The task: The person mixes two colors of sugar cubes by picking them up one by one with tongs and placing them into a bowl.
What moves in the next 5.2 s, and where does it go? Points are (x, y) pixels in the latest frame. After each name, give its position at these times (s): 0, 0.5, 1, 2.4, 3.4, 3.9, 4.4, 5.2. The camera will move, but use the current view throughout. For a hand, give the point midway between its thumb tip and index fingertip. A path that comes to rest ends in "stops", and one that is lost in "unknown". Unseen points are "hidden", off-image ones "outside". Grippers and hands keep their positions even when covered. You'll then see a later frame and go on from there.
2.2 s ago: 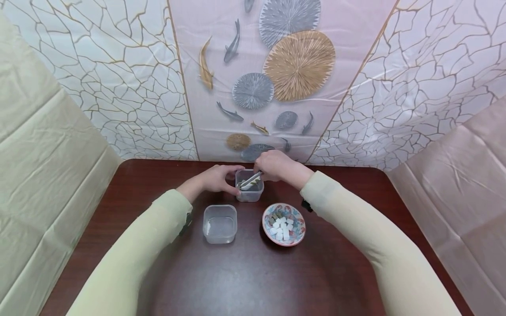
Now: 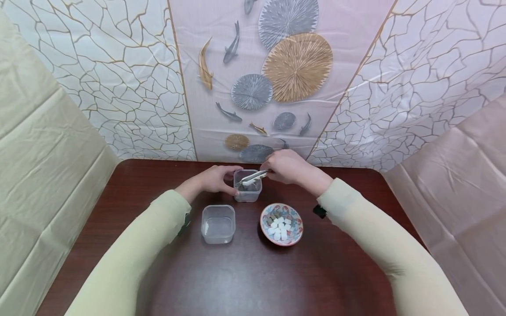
white and metal tongs: (256, 176) (272, 182) (295, 200) (267, 176) (252, 180) (252, 177) (267, 176) (297, 200)
brown sugar cube: (241, 183) (252, 187) (275, 207) hidden hidden hidden hidden hidden
brown sugar cube: hidden hidden hidden hidden hidden (240, 184) (249, 181) (278, 205)
right hand: (272, 174) (288, 178) (312, 198) (283, 175) (267, 176) (268, 173) (283, 174) (312, 198)

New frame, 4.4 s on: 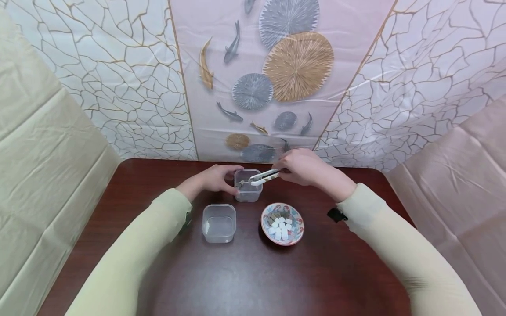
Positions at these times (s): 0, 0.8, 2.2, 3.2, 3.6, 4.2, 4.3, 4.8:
white and metal tongs: (267, 176) (298, 199) (277, 179) (251, 178) stops
brown sugar cube: (250, 181) (278, 205) hidden hidden hidden hidden hidden hidden
right hand: (284, 173) (312, 198) (290, 177) (266, 174) stops

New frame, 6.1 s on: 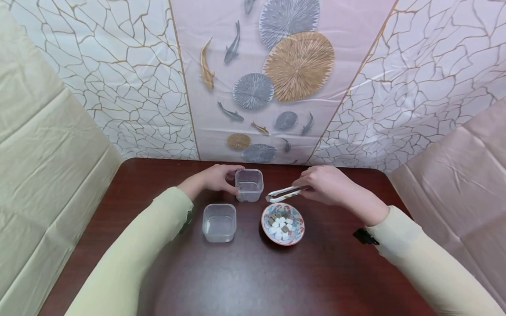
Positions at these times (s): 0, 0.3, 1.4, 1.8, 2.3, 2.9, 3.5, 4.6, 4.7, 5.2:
white and metal tongs: (288, 193) (294, 198) (293, 198) (273, 179) (257, 177) (250, 177) (251, 179) (249, 181) (249, 180) (253, 178)
right hand: (304, 189) (310, 196) (307, 197) (287, 177) (271, 176) (264, 177) stops

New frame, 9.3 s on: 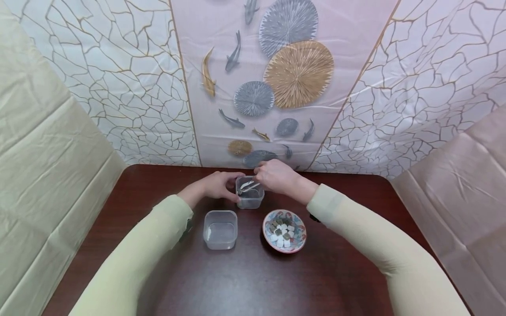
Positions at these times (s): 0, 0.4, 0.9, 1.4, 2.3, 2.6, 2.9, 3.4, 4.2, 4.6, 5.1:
white and metal tongs: (251, 185) (255, 184) (266, 181) (289, 195) (296, 204) (279, 190) (266, 185) (255, 185) (249, 185) (252, 184) (267, 184)
brown sugar cube: (240, 192) (242, 189) (248, 188) (270, 202) hidden hidden hidden hidden hidden hidden hidden
brown sugar cube: hidden hidden hidden hidden hidden hidden hidden hidden hidden (238, 191) (248, 188)
right hand: (266, 181) (270, 180) (281, 179) (306, 192) (308, 203) (293, 188) (280, 184) (272, 184) (263, 184) (267, 184) (283, 183)

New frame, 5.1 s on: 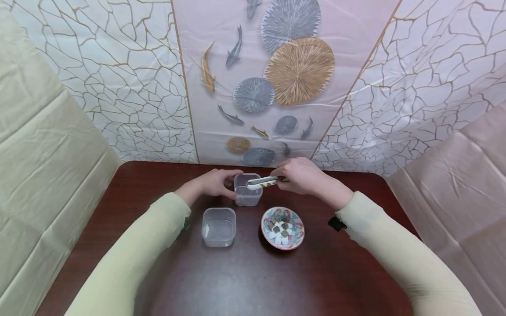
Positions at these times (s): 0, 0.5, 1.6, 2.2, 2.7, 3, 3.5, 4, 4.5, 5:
white and metal tongs: (266, 182) (284, 194) (300, 216) (277, 190) (260, 181) (252, 184) stops
brown sugar cube: (247, 185) (265, 197) (279, 222) hidden hidden hidden hidden hidden hidden hidden
right hand: (282, 181) (303, 192) (320, 216) (295, 188) (278, 179) (268, 182) (262, 181) stops

